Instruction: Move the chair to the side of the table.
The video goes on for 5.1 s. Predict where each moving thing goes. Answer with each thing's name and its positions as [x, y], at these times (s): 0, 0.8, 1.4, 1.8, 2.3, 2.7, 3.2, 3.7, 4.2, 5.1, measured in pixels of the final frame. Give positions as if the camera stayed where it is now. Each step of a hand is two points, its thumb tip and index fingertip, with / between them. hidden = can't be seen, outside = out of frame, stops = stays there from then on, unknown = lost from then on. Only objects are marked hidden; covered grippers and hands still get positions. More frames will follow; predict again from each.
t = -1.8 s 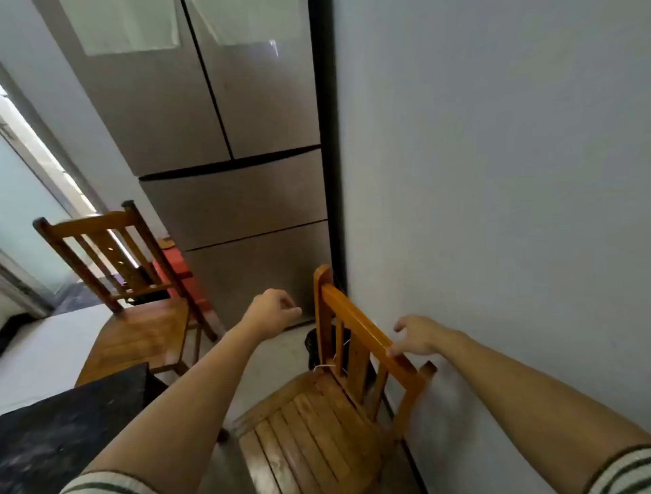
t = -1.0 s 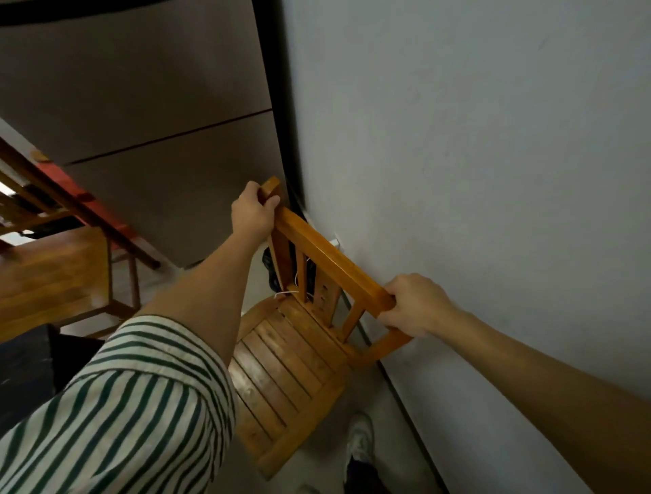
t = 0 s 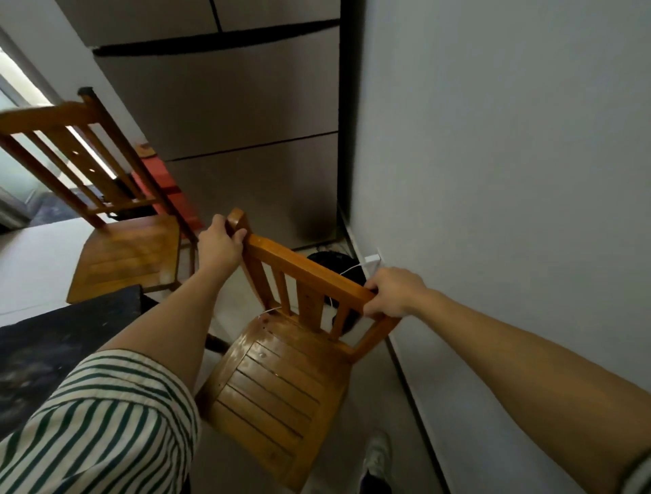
wooden chair with string tied on: [293, 341] [267, 320] [255, 338] [266, 338] [270, 326] [274, 334] [259, 362] [245, 391] [232, 377] [245, 346]
left hand: [240, 227]/[232, 226] [208, 221]/[205, 223] [214, 242]/[202, 237] [257, 321]/[261, 325] [325, 290]/[310, 299] [333, 294]/[315, 295] [318, 355]/[300, 351] [290, 410]/[276, 408] [262, 392]/[247, 381] [279, 298]/[269, 305]
right hand: [361, 312]/[369, 309] [313, 278]/[322, 277] [312, 294]/[320, 313] [275, 211]/[287, 213] [212, 230]/[216, 227] [199, 234]/[209, 235] [208, 254]/[225, 251] [202, 339]/[235, 325] [184, 317]/[222, 306] [193, 245]/[193, 247]

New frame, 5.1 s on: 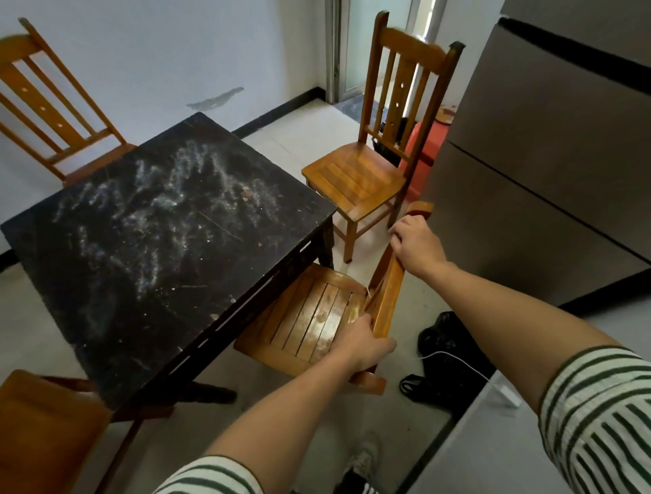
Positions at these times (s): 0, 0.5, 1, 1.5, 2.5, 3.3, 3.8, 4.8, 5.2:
wooden chair with string tied on: [341, 316] [358, 328] stops
reddish wooden chair: [51, 433] [51, 433] [51, 433] [51, 433] outside outside outside [258, 356] [258, 356]
left hand: [396, 343]/[384, 333] [228, 327]/[235, 315] [60, 370]/[81, 356] outside outside outside outside outside outside
right hand: [392, 232]/[390, 232] [331, 248]/[336, 251] [164, 331]/[176, 325] outside outside outside outside outside outside

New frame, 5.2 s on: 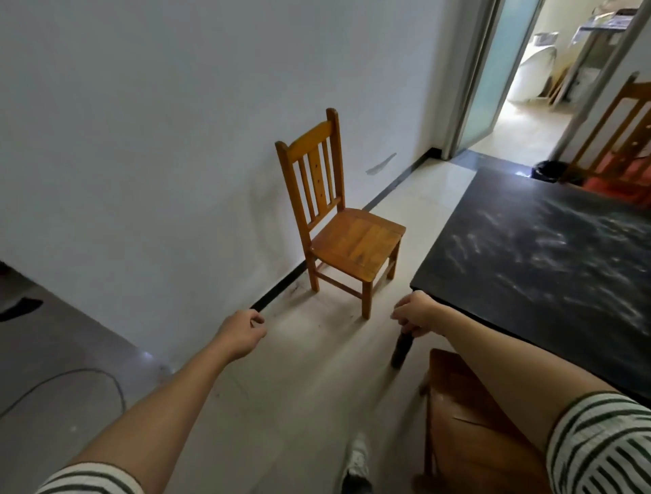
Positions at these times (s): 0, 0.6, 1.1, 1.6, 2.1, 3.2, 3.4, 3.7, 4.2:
wooden slat-back chair: [341, 224] [341, 224] [341, 224] [341, 224] [334, 212] [391, 216] [398, 220] [399, 226] [395, 221]
left hand: [262, 332]/[262, 326] [241, 200]/[242, 200] [263, 125]/[265, 127] [301, 115]/[301, 118] [329, 128]/[327, 130] [398, 142]/[395, 140] [408, 147]/[405, 143] [407, 157]/[403, 154] [392, 154]/[390, 160]
right hand: [393, 316]/[395, 313] [332, 219]/[336, 223] [306, 185]/[304, 189] [302, 177]/[301, 184] [298, 185]/[292, 191] [359, 192]/[357, 199] [371, 198]/[368, 208] [375, 214]/[370, 222] [395, 217]/[393, 219]

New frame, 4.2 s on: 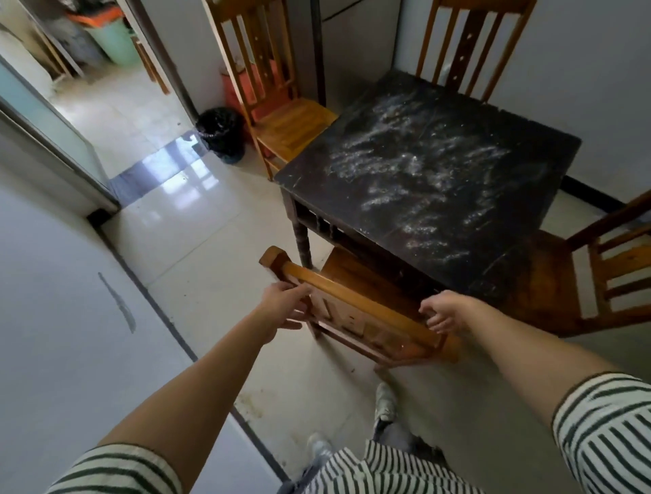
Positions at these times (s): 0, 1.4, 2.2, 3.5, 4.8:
wooden slat-back chair: [361, 311] [299, 218] stops
wooden chair with dark-tipped post: [280, 107] [280, 107] [280, 107] [275, 83] [276, 79]
left hand: [310, 288]/[301, 294] [106, 149]/[106, 153] [130, 32]/[133, 39] outside [260, 13]/[259, 5]
right hand: [421, 312]/[427, 316] [212, 133]/[217, 140] [214, 51]/[215, 58] [229, 41]/[225, 48] [217, 27]/[234, 36]

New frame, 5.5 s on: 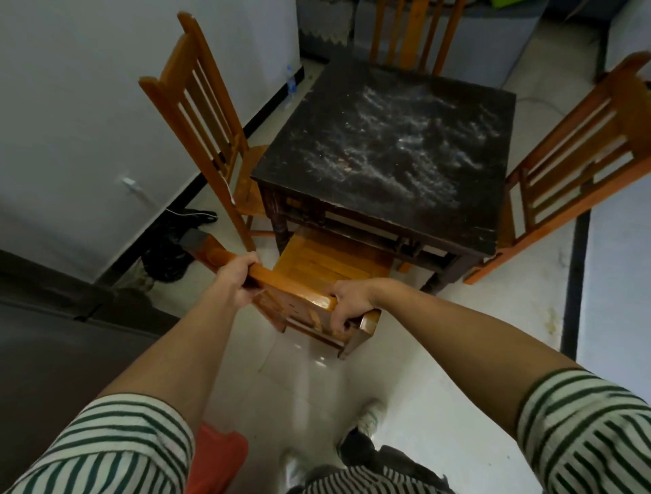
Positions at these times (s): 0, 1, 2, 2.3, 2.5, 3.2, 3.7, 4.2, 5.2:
wooden slat-back chair: [554, 183] [554, 183] [554, 183] [554, 183] [554, 183] [554, 183] [554, 183] [554, 183] [536, 184]
left hand: [262, 268]/[252, 265] [231, 230]/[233, 231] [224, 211]/[225, 219] [229, 216]/[229, 225] [227, 217]/[227, 227] [395, 229]/[389, 232] [523, 220]/[514, 225] [579, 146]/[571, 152] [564, 123]/[565, 132]
right hand: [339, 333]/[325, 303] [374, 263]/[372, 274] [362, 266]/[355, 287] [375, 263]/[367, 284] [371, 267]/[363, 286] [495, 288]/[493, 296] [637, 269]/[629, 276] outside [594, 81]/[585, 91]

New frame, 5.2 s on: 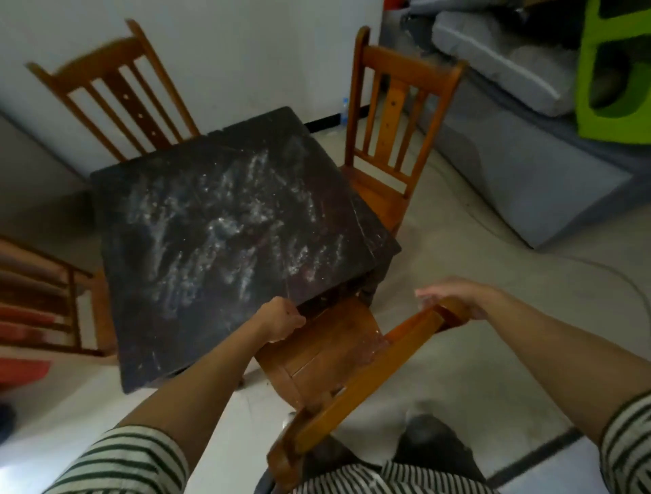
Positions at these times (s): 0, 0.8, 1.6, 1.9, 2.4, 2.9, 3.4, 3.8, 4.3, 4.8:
reddish wooden chair: [387, 153] [387, 153] [387, 153] [387, 153] [387, 153] [387, 153] [387, 153] [387, 153] [380, 150] [370, 157]
wooden slat-back chair: [341, 367] [354, 368] [354, 382] [359, 382] [329, 371] stops
left hand: [301, 319]/[295, 329] [340, 391]/[343, 423] [325, 410]/[322, 452] [335, 401]/[339, 444] [342, 386]/[337, 402] [434, 219]/[436, 225] [423, 150]/[421, 160] [404, 106]/[399, 114] [407, 104]/[404, 112] [434, 59]/[425, 87]
right hand: [411, 296]/[423, 302] [456, 382]/[423, 364] [467, 419]/[412, 392] [473, 403]/[422, 384] [444, 351]/[421, 333] [505, 185]/[503, 185] [486, 91]/[487, 96] [439, 41]/[438, 45] [362, 12]/[364, 27] [364, 38]/[355, 46]

